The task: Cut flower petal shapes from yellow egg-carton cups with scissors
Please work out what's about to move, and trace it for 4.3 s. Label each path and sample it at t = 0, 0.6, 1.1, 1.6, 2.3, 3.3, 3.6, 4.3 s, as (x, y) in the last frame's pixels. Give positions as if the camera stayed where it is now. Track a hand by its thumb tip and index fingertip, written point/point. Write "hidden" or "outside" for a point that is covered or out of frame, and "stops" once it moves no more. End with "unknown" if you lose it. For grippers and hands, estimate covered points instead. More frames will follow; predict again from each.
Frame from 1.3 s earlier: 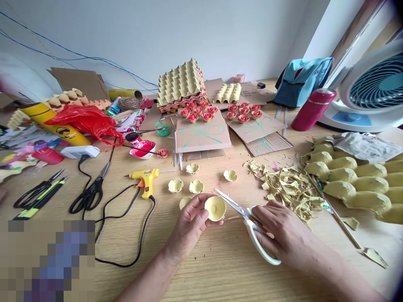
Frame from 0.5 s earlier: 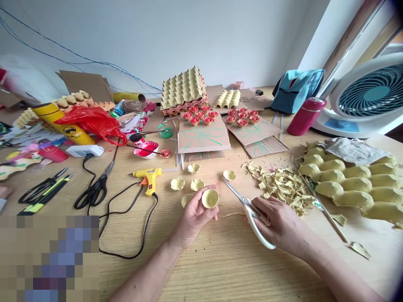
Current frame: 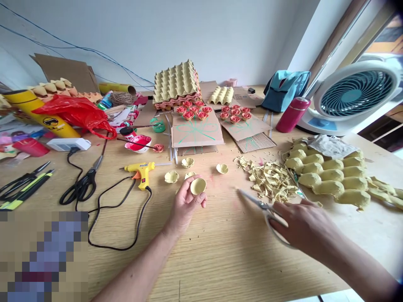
white-handled scissors: (267, 211) (255, 212) (244, 198) (239, 197) (237, 200) stops
yellow egg-carton cup: (198, 186) (200, 189) (210, 195) (208, 200) (206, 200) (206, 195) stops
left hand: (208, 192)/(202, 178) (209, 194)/(205, 182) (219, 205)/(213, 187) (222, 209)/(211, 195) (222, 210)/(213, 190) (213, 203)/(210, 184) (216, 204)/(213, 186) (216, 203)/(210, 185)
right hand: (271, 219)/(281, 223) (257, 216)/(267, 222) (241, 204)/(257, 213) (234, 202)/(240, 210) (232, 204)/(238, 211) (232, 206)/(239, 210) (232, 205)/(239, 210) (234, 205)/(243, 210)

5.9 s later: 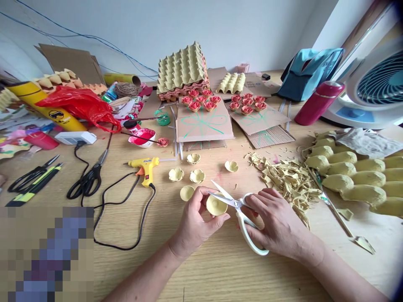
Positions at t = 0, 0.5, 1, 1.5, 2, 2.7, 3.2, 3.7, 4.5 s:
white-handled scissors: (241, 211) (244, 210) (247, 211) (245, 211) (244, 214) (249, 215) (244, 212) (246, 217) (245, 214)
left hand: (228, 215)/(218, 199) (224, 213)/(220, 195) (218, 209)/(221, 190) (226, 208)/(216, 195) (228, 216)/(226, 210) (220, 215)/(216, 208) (227, 211)/(220, 206) (229, 220)/(225, 213) (228, 211)/(219, 197)
right hand: (240, 222)/(251, 219) (244, 220)/(258, 223) (249, 218)/(264, 223) (247, 216)/(258, 221) (246, 220)/(254, 220) (251, 222)/(263, 228) (246, 218)/(256, 222) (247, 225)/(258, 228) (248, 219)/(257, 226)

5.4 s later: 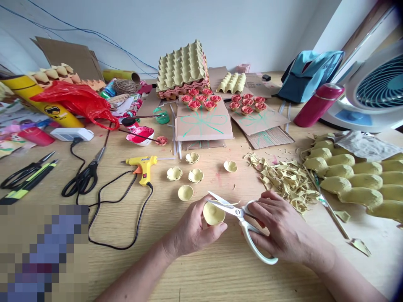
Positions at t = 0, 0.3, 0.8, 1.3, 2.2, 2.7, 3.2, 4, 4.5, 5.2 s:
white-handled scissors: (244, 218) (246, 221) (249, 225) (249, 216) (250, 226) (251, 218) (255, 207) (290, 215) (258, 205) (250, 200)
yellow egg-carton cup: (214, 213) (212, 216) (210, 219) (213, 208) (213, 221) (213, 217) (211, 204) (216, 203) (218, 202) (222, 209)
left hand: (225, 224)/(221, 217) (221, 229)/(223, 220) (215, 237)/(214, 228) (221, 220)/(217, 216) (215, 236)/(214, 227) (221, 236)/(223, 224) (225, 219)/(219, 204) (228, 217)/(223, 195) (226, 216)/(223, 198) (227, 224)/(223, 197)
right hand: (243, 227)/(254, 227) (246, 230)/(257, 232) (249, 234)/(259, 238) (250, 223)/(262, 228) (251, 234)/(265, 242) (251, 224)/(264, 232) (254, 214)/(266, 220) (290, 218)/(306, 228) (260, 211)/(273, 219) (253, 207)/(262, 215)

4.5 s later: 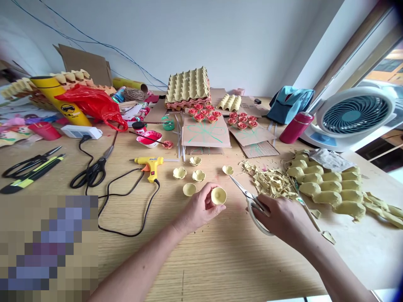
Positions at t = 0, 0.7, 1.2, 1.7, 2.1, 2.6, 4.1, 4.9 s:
white-handled scissors: (251, 201) (244, 197) (249, 193) (248, 194) (248, 194) (247, 195) (244, 198) (243, 202)
yellow egg-carton cup: (219, 196) (220, 205) (219, 204) (219, 203) (219, 202) (219, 199) stops
left hand: (226, 207)/(223, 194) (225, 218)/(222, 195) (224, 217)/(221, 197) (219, 214)/(222, 194) (219, 214)/(221, 186) (218, 208)/(220, 184) (217, 208)/(221, 185) (221, 206)/(219, 180)
right hand: (252, 206)/(263, 213) (247, 202)/(254, 209) (248, 198)/(257, 207) (248, 198)/(258, 207) (247, 199)/(257, 208) (247, 200)/(257, 209) (244, 203)/(252, 210) (243, 208)/(248, 212)

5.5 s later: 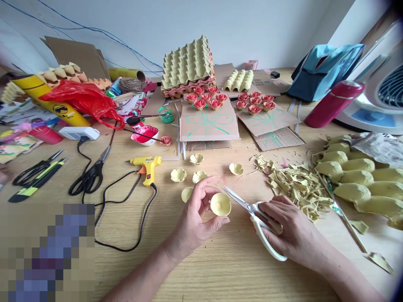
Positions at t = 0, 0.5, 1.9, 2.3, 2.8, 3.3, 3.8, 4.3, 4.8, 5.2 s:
white-handled scissors: (254, 215) (255, 221) (255, 226) (259, 214) (271, 202) (274, 206) (268, 202) (270, 200) (275, 205) (275, 204)
yellow egg-carton cup: (220, 205) (225, 215) (229, 224) (224, 211) (206, 187) (192, 206) (215, 204) stops
left hand: (230, 218)/(215, 180) (234, 231)/(219, 180) (237, 243)/(223, 182) (229, 227)/(225, 187) (213, 195)/(209, 177) (196, 212)/(193, 195) (216, 211)/(217, 199) (197, 200)/(202, 195) (193, 199)/(200, 200) (197, 205)/(204, 211)
right hand: (255, 224)/(263, 227) (255, 230)/(264, 232) (258, 236)/(266, 237) (260, 221)/(269, 226) (269, 210)/(279, 218) (270, 216)/(280, 223) (266, 211)/(273, 221) (266, 206)/(267, 212) (270, 212)/(267, 211) (269, 211)/(270, 215)

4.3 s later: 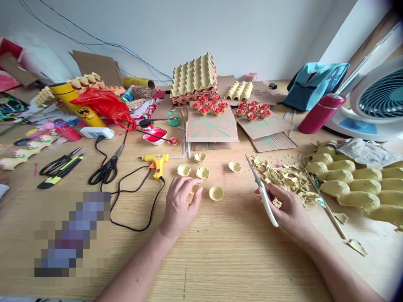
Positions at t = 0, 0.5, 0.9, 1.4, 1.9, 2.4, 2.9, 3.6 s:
white-handled scissors: (262, 190) (264, 190) (263, 187) (249, 195) (258, 184) (254, 169) (253, 179) (253, 178)
left hand: (200, 188)/(204, 183) (197, 186)/(203, 188) (200, 191)/(206, 197) (210, 204)/(209, 214) (208, 204)/(208, 215) (211, 205)/(210, 215) (214, 205)/(212, 216) (183, 176)/(185, 177)
right hand: (258, 195)/(260, 201) (261, 199)/(259, 199) (260, 199)/(261, 202) (254, 206)/(263, 213) (262, 194)/(274, 203) (254, 176)/(263, 183) (260, 187)/(272, 197) (255, 187)/(267, 194)

